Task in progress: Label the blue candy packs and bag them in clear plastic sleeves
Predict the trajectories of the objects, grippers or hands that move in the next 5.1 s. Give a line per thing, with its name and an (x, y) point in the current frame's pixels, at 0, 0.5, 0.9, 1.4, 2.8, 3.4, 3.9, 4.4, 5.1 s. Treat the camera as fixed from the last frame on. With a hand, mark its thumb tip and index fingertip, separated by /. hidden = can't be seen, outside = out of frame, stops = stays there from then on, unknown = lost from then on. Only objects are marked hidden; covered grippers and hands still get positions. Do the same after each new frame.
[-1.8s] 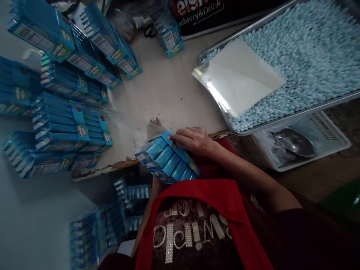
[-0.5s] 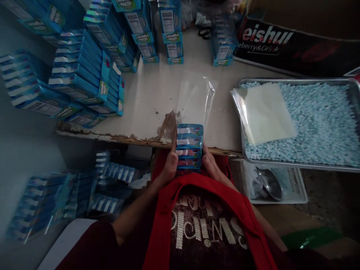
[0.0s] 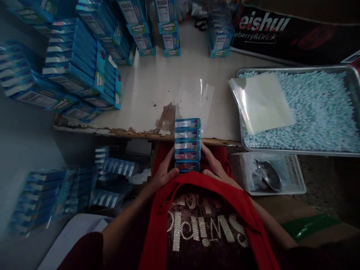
blue candy pack bundle: (187, 144) (186, 135) (187, 111) (191, 92) (192, 85) outside outside stops
stack of clear plastic sleeves: (263, 102) (263, 102) (263, 102) (263, 102) (263, 102) (263, 102) (263, 102) (259, 102) (274, 90)
clear plastic sleeve: (191, 114) (190, 109) (189, 99) (193, 92) (193, 87) outside outside stops
left hand: (175, 168)/(177, 146) (174, 157)/(181, 142) (190, 147)/(171, 107) (188, 118)/(177, 99) (174, 106)/(168, 89) outside (212, 4)/(205, 3) (238, 86)/(226, 87) (264, 58)/(259, 55)
right hand: (203, 174)/(198, 143) (198, 169)/(196, 138) (193, 145)/(203, 111) (192, 116)/(199, 111) (209, 104)/(212, 90) outside (250, 0)/(250, 3) (267, 108)/(280, 99) (295, 101)/(288, 95)

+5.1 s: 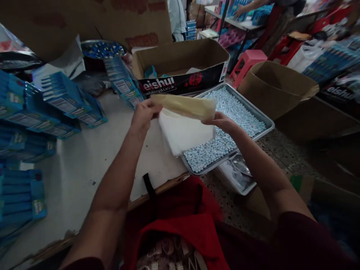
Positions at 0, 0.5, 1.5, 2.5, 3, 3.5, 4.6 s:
blue candy pack bundle: (65, 94) (65, 94) (49, 91) (106, 200) (118, 207) (130, 214) (130, 214)
clear plastic sleeve: hidden hidden (170, 135) (134, 145) (107, 171) (106, 166) (118, 161)
left hand: (164, 106)/(160, 106) (165, 110)/(161, 104) (71, 101)/(33, 103) (88, 238)/(92, 224) unknown
right hand: (201, 124)/(199, 119) (185, 143)/(185, 141) (176, 144)/(181, 146) (119, 152)/(119, 152) (115, 184)/(116, 185) (113, 171)/(115, 174) (137, 168)/(140, 171)

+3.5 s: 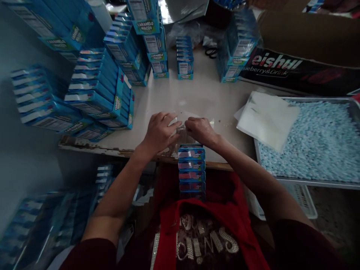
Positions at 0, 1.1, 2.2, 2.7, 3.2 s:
blue candy pack bundle: (192, 172) (192, 172) (192, 172) (187, 164) (186, 165)
clear plastic sleeve: (190, 120) (192, 121) (185, 111) (183, 108) (184, 113)
left hand: (180, 133)/(180, 128) (176, 138)/(177, 142) (173, 144)/(175, 143) (170, 153)/(174, 151) (165, 165)/(162, 158)
right hand: (190, 127)/(188, 131) (205, 136)/(203, 140) (205, 141)/(200, 144) (204, 154)/(196, 152) (208, 163)/(203, 160)

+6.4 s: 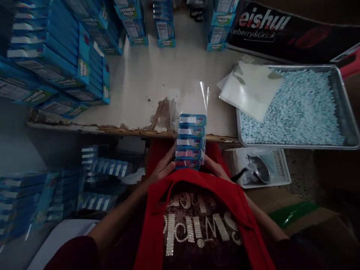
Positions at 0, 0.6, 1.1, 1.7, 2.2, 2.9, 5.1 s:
blue candy pack bundle: (190, 142) (182, 113) (189, 106) (188, 102) (189, 100) (188, 104) outside
blue candy pack bundle: (164, 24) (164, 24) (164, 24) (164, 24) (164, 24) (164, 24) (163, 47)
clear plastic sleeve: (192, 120) (184, 105) (190, 104) (189, 102) (189, 101) (188, 104) outside
left hand: (174, 162)/(180, 145) (178, 145)/(171, 117) (182, 131)/(179, 124) (181, 126)/(179, 125) (168, 95)/(168, 88) (194, 61)/(188, 68) (172, 71)/(146, 46)
right hand: (202, 173)/(197, 151) (185, 147)/(195, 119) (194, 132)/(193, 125) (195, 129)/(193, 126) (208, 113)/(205, 101) (197, 102)/(198, 93) (241, 110)/(234, 107)

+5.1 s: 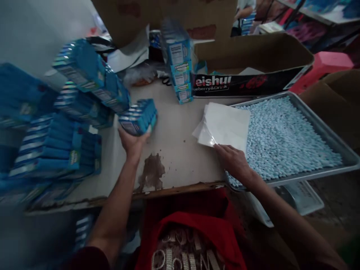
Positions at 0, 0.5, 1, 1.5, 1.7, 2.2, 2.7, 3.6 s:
blue candy pack bundle: (138, 118) (157, 190) (164, 202) (162, 196) (162, 196) (162, 196) (162, 196) (159, 194)
clear plastic sleeve: (217, 133) (229, 142) (156, 149) (158, 145) (155, 145) (153, 149) (139, 148) (130, 151)
left hand: (149, 133)/(124, 123) (149, 223)/(150, 200) (157, 253)/(163, 211) (151, 160)/(151, 159) (151, 158)/(151, 160) (146, 169)/(148, 173) (133, 181)/(135, 184) (124, 188)/(133, 189)
right hand: (220, 151)/(213, 148) (228, 131)/(235, 133) (158, 154)/(160, 157) (156, 159)/(159, 161) (157, 160)/(160, 161) (171, 164)/(172, 166) (162, 173)/(160, 175) (159, 181)/(160, 190)

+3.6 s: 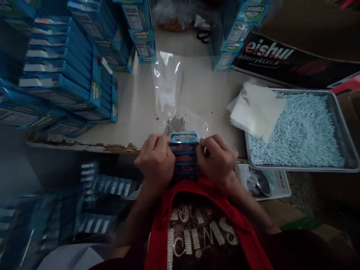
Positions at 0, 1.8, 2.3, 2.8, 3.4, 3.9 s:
blue candy pack bundle: (184, 154) (195, 159) (187, 120) (189, 121) (189, 111) (190, 112)
clear plastic sleeve: (179, 99) (204, 130) (193, 108) (193, 109) (192, 107) (193, 110)
left hand: (163, 137)/(171, 141) (184, 170)/(187, 156) (177, 122)/(178, 121) unknown
right hand: (204, 139)/(200, 149) (219, 179)/(210, 156) (207, 136)/(198, 121) (191, 150)/(207, 117) (193, 138)/(202, 122) (199, 138)/(198, 126)

